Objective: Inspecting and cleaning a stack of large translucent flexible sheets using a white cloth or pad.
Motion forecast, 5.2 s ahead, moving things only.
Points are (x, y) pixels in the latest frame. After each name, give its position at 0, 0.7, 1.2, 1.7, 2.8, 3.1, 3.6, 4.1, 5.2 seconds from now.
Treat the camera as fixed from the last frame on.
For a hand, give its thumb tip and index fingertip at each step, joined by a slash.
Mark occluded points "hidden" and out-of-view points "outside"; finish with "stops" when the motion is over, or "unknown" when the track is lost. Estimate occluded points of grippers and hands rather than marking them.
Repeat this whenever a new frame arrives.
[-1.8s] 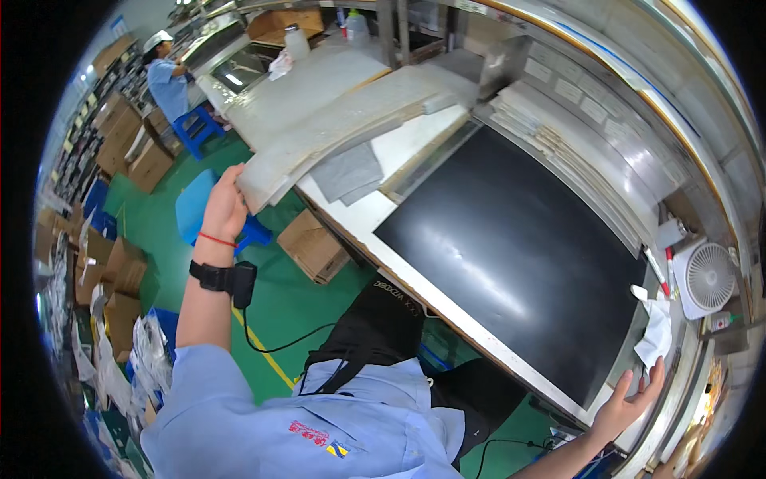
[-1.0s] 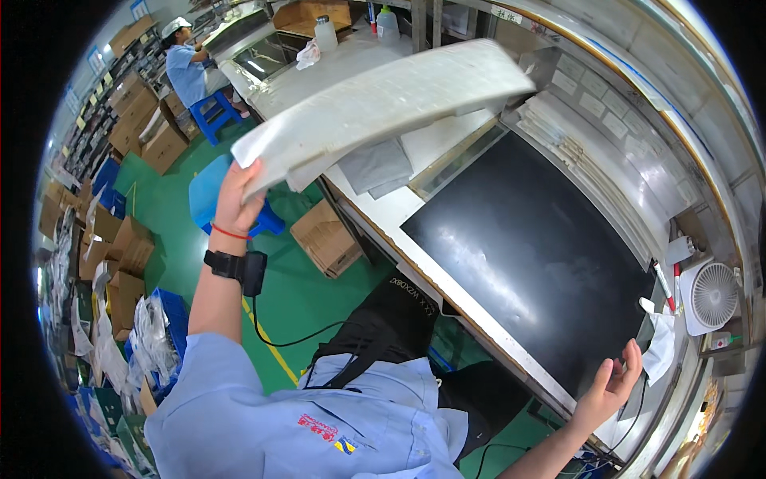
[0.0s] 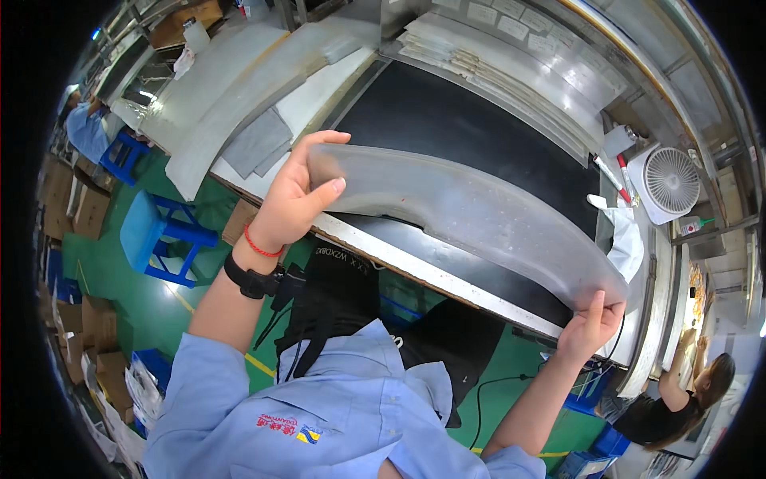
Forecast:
stack of translucent flexible circuit sheets: (473, 212) (481, 219) (473, 224) (484, 233) (473, 217) (475, 215) (476, 215) (474, 211) (476, 209)
left hand: (341, 187)/(345, 138) (361, 169)/(356, 163) (352, 128)/(371, 128) (416, 133)/(428, 135) (423, 144)/(437, 133) (420, 141)/(431, 127) stops
right hand: (600, 294)/(611, 284) (600, 307)/(607, 302) (616, 300)/(614, 285) (612, 252)/(615, 253) (499, 205)/(509, 195) (499, 204)/(508, 194) (500, 201)/(507, 188) (498, 202)/(507, 189) (505, 197)/(514, 181)

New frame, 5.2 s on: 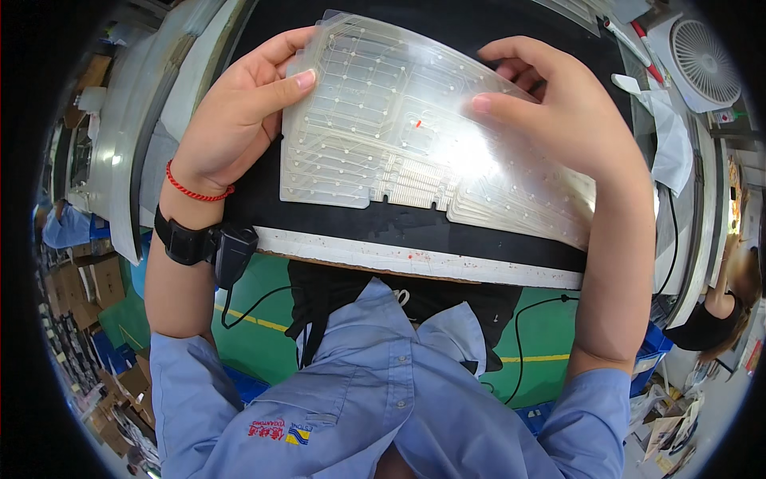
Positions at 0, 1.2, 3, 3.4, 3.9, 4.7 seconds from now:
stack of translucent flexible circuit sheets: (443, 132) (440, 129) (436, 109) stops
left hand: (310, 70)/(332, 35) (305, 66)/(336, 41) (303, 56)/(341, 39) stops
right hand: (486, 101)/(495, 71) (487, 112)/(498, 80) (499, 104)/(514, 72) (494, 107)/(507, 68) (497, 103)/(510, 65) (502, 97)/(514, 71)

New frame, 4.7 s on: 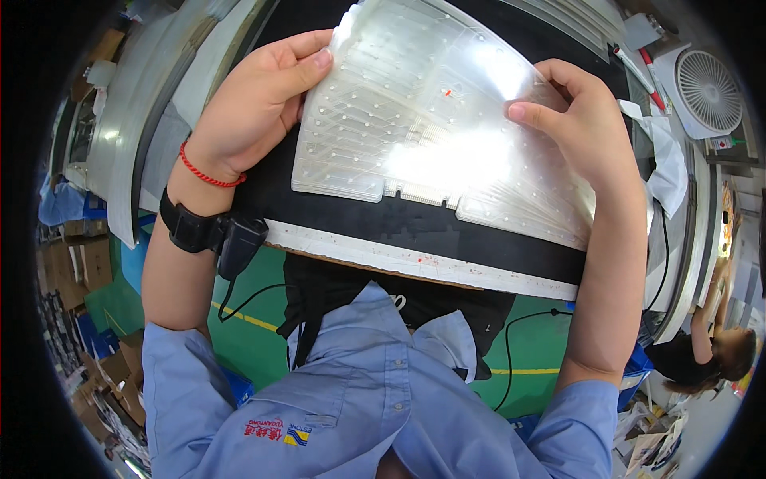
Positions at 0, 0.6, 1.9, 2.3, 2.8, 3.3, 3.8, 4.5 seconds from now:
left hand: (328, 53)/(362, 39) (327, 53)/(359, 36) (334, 55)/(366, 40) (331, 54)/(366, 38) (314, 39)/(347, 28) (306, 35)/(353, 31) (320, 47)/(355, 32) (320, 49)/(353, 33)
right hand: (515, 114)/(528, 90) (507, 118)/(518, 91) (506, 124)/(524, 104) (511, 125)/(533, 103) (511, 118)/(534, 95) (501, 117)/(520, 97) stops

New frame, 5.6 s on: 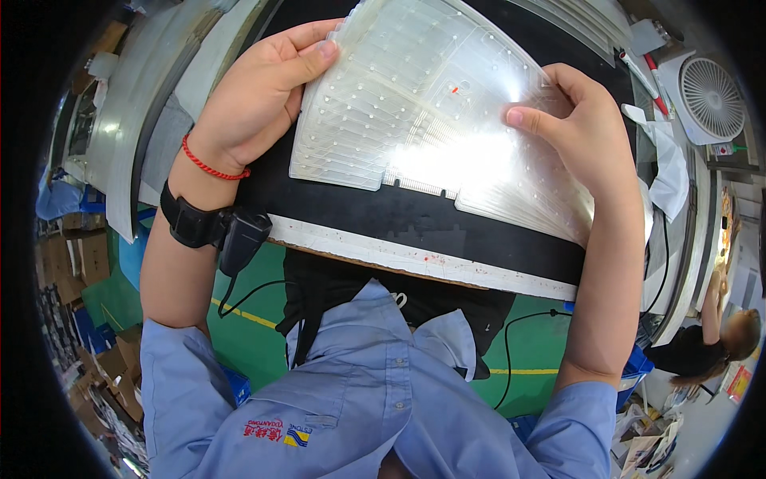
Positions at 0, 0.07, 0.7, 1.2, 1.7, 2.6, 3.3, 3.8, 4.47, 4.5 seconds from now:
left hand: (333, 42)/(365, 30) (333, 42)/(365, 30) (333, 40)/(367, 30) (332, 41)/(368, 29) (324, 40)/(356, 20) (336, 42)/(364, 34) (338, 40)/(360, 52) (330, 37)/(362, 46) (323, 30)/(358, 38) (324, 31)/(357, 39)

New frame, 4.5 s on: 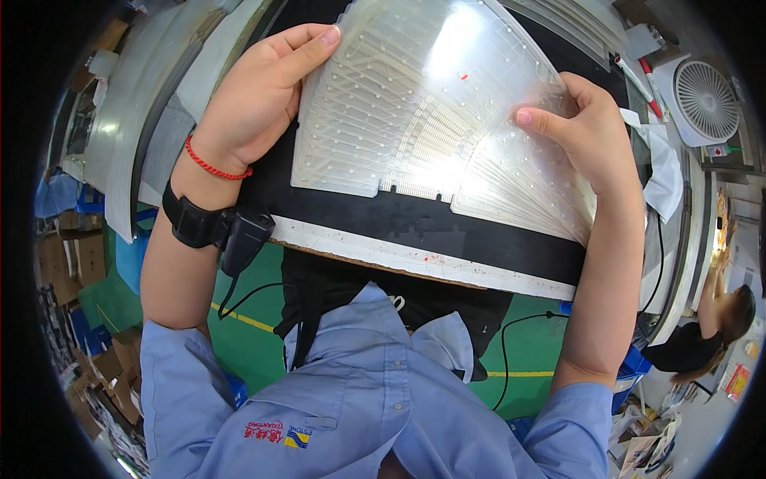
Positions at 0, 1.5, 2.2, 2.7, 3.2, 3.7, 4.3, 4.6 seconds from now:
stack of translucent flexible circuit sheets: (455, 103) (457, 100) (451, 99) (459, 96) (456, 97) (456, 99) (460, 93) (467, 90)
left hand: (327, 35)/(359, 43) (335, 40)/(359, 30) (328, 35)/(364, 32) (332, 38)/(365, 29) (330, 41)/(358, 39) (360, 46)/(364, 37) (339, 40)/(358, 23) (327, 37)/(359, 20)
right hand: (512, 121)/(535, 101) (520, 117)/(539, 101) (512, 116)/(534, 101) (522, 113)/(539, 99) (519, 116)/(536, 101) (516, 119)/(535, 101) (543, 134)/(552, 123) (545, 129)/(556, 120)

